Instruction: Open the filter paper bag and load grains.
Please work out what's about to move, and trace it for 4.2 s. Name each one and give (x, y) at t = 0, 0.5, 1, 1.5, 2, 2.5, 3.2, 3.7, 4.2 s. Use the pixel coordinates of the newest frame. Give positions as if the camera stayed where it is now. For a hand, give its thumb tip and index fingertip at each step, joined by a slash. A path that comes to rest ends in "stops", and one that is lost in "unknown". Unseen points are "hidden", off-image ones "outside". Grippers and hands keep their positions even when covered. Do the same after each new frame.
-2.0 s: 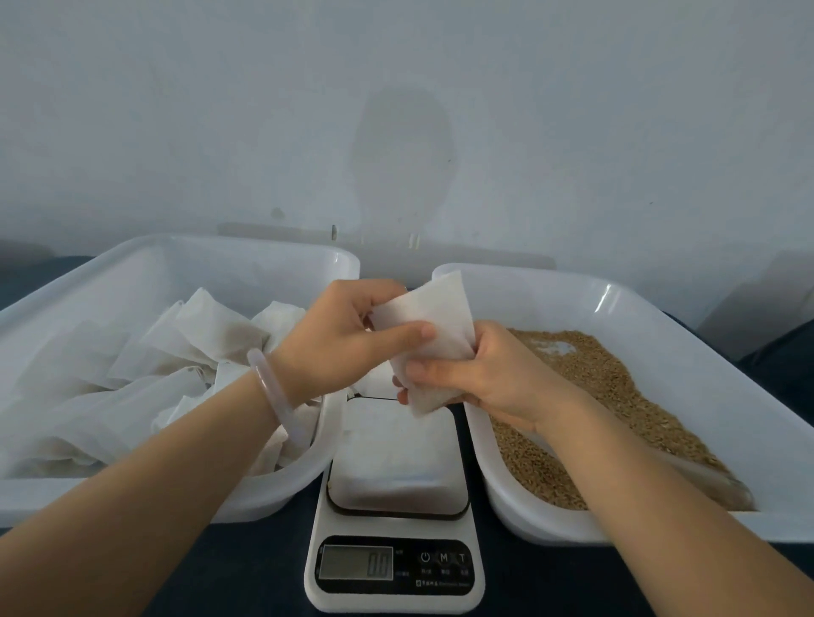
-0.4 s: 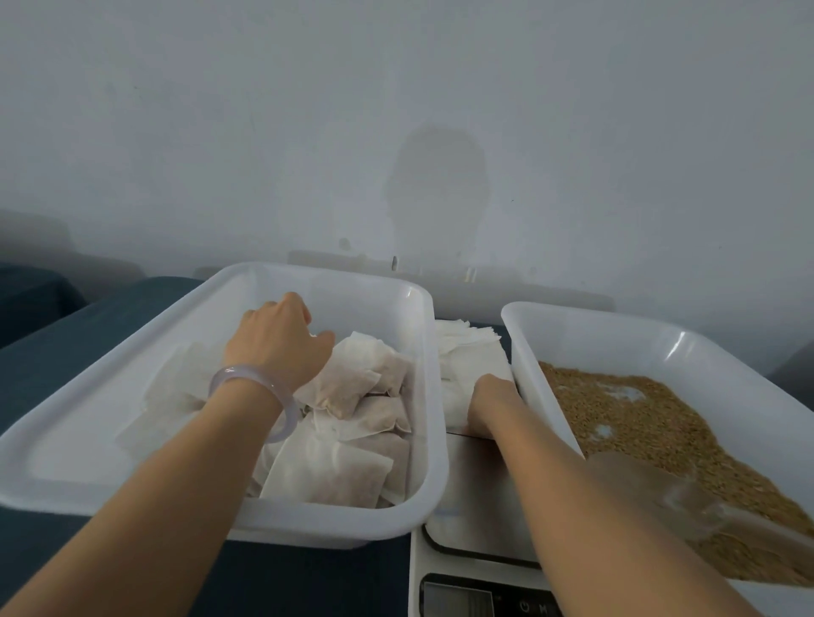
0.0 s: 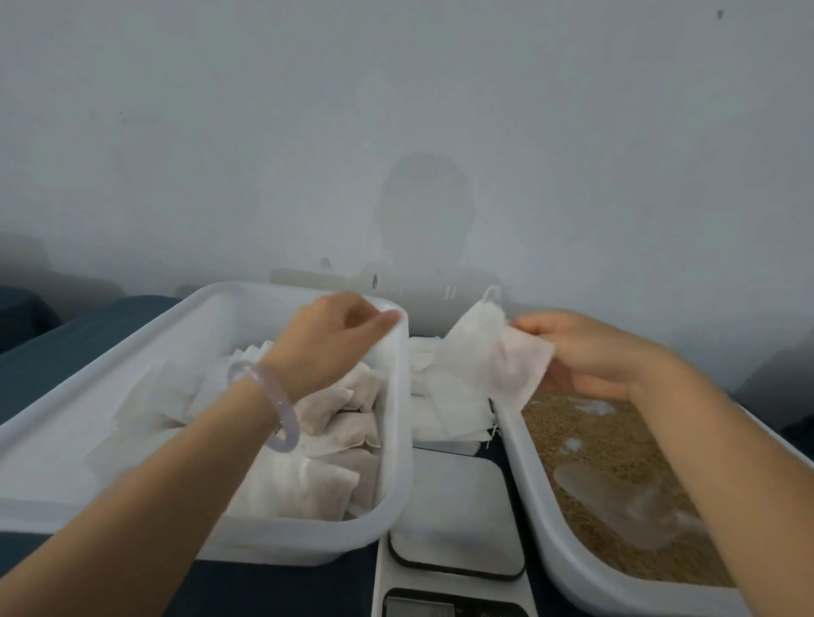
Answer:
white filter paper bag: (496, 356) (481, 373) (488, 387) (504, 391) (500, 413) (491, 411) (489, 410) (547, 396) (599, 435)
clear plastic scoop: (642, 511) (642, 511) (642, 511) (642, 511) (642, 511) (642, 511) (651, 521) (704, 488) (799, 407)
left hand: (413, 314)/(386, 334) (496, 381)/(450, 386) (504, 400)/(473, 391) (509, 407)/(484, 377) (517, 462)/(506, 345) (515, 423)/(497, 404) (530, 432)/(495, 409) (599, 425)/(547, 397) (658, 452)/(607, 410)
right hand: (501, 355)/(486, 355) (545, 349)/(532, 337) (505, 372)/(492, 395) (522, 391)/(513, 402) (511, 431)/(484, 414) (587, 407)/(593, 414) (699, 541)/(694, 517) (769, 508)/(743, 484) outside

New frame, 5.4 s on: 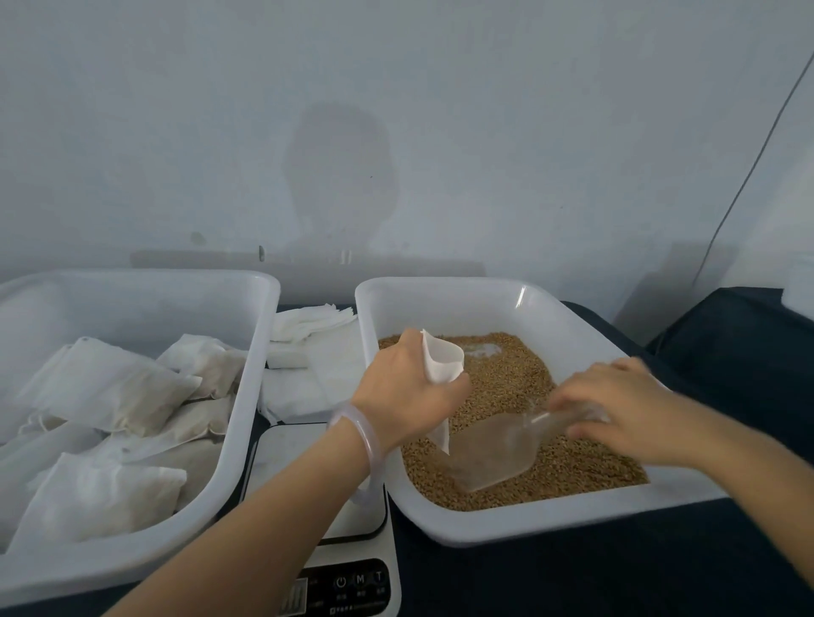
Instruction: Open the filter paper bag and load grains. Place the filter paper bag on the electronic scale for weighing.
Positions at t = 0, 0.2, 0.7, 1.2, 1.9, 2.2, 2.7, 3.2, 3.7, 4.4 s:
white filter paper bag: (440, 379) (440, 382) (451, 406) (450, 405) (443, 405) (441, 394) (330, 386) (310, 356) (318, 435) (314, 447)
clear plastic scoop: (519, 441) (518, 445) (557, 340) (551, 338) (509, 432) (505, 438) (459, 441) stops
left hand: (463, 369)/(432, 362) (461, 373)/(432, 363) (472, 402)/(443, 381) (472, 400)/(444, 381) (454, 371)/(439, 393) (455, 351)/(437, 374) (363, 337)/(379, 324) (310, 394)/(308, 378) (310, 437)/(294, 429) (324, 445)/(304, 432)
right hand: (551, 430)/(536, 415) (562, 437)/(546, 419) (631, 325)/(613, 306) (615, 326)/(594, 307) (544, 439)/(540, 426) (508, 419)/(495, 384) (332, 394)/(318, 375) (317, 377)/(320, 369) (319, 438)/(344, 436) (303, 460)/(348, 448)

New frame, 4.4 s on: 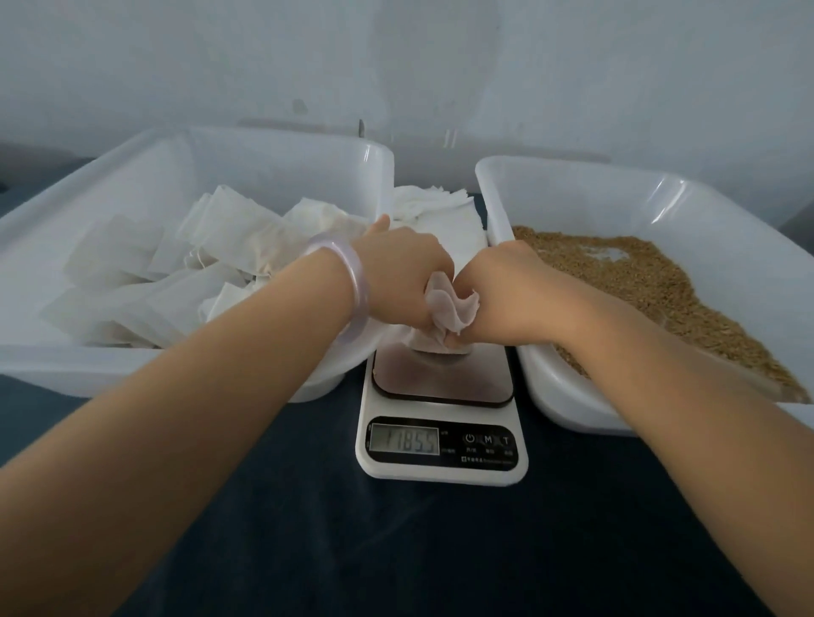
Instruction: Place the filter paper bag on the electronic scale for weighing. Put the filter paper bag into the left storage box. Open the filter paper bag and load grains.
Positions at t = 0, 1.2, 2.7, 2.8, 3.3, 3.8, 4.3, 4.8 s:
white filter paper bag: (446, 313) (451, 303) (463, 188) (467, 180) (518, 199) (595, 215) (615, 247) (612, 254)
clear plastic scoop: (725, 369) (725, 369) (725, 369) (646, 332) (645, 345) (786, 285) outside (809, 157)
left hand: (455, 313)/(432, 299) (465, 330)/(432, 304) (498, 256)/(495, 215) (509, 250)/(509, 207) (539, 287)/(546, 227) (569, 270)/(586, 218) (589, 290)/(602, 240) (590, 295)/(591, 251)
right hand: (437, 323)/(486, 316) (440, 327)/(442, 281) (646, 336)/(645, 320) (656, 370)/(659, 357) (659, 357)/(651, 341) outside/(799, 276) outside outside/(813, 106)

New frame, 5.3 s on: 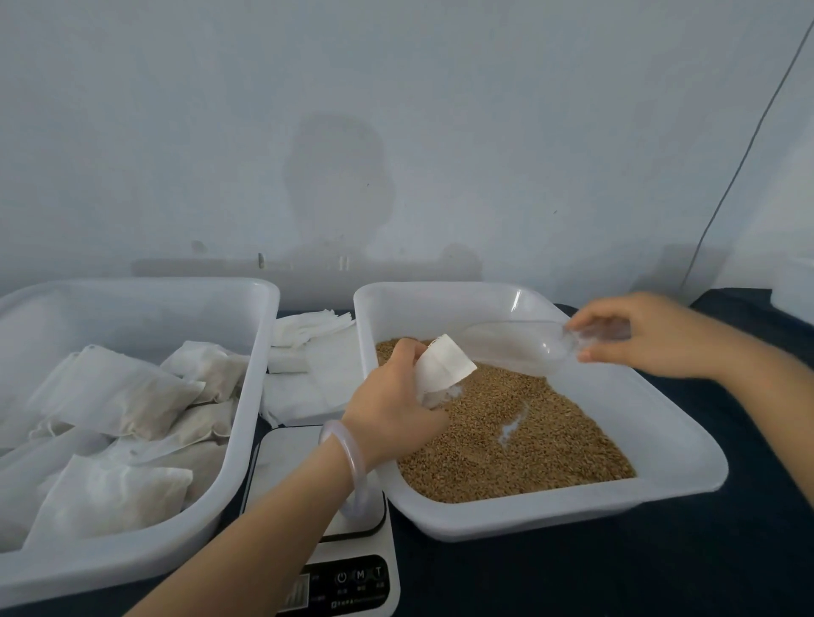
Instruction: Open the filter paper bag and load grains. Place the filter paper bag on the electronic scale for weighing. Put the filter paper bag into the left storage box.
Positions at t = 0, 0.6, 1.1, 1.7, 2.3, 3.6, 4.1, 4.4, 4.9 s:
white filter paper bag: (440, 370) (360, 364) (313, 432) (311, 447) (318, 444) (318, 442) (318, 410) (317, 391) (228, 322)
clear plastic scoop: (537, 346) (477, 450) stops
left hand: (437, 406)/(432, 359) (382, 423)/(405, 400) (313, 414)/(302, 423) (301, 436)/(295, 451) (317, 451)/(306, 450) (320, 448)/(330, 421) (322, 387)/(316, 396) (325, 389)/(316, 364) (227, 331)/(217, 332)
right hand: (570, 359)/(559, 333) (402, 379)/(379, 313) (293, 430)/(316, 412) (312, 446)/(332, 455) (308, 464)/(329, 453) (292, 482)/(297, 386) (299, 431)/(313, 400) (302, 399)/(304, 379) (226, 316)/(245, 325)

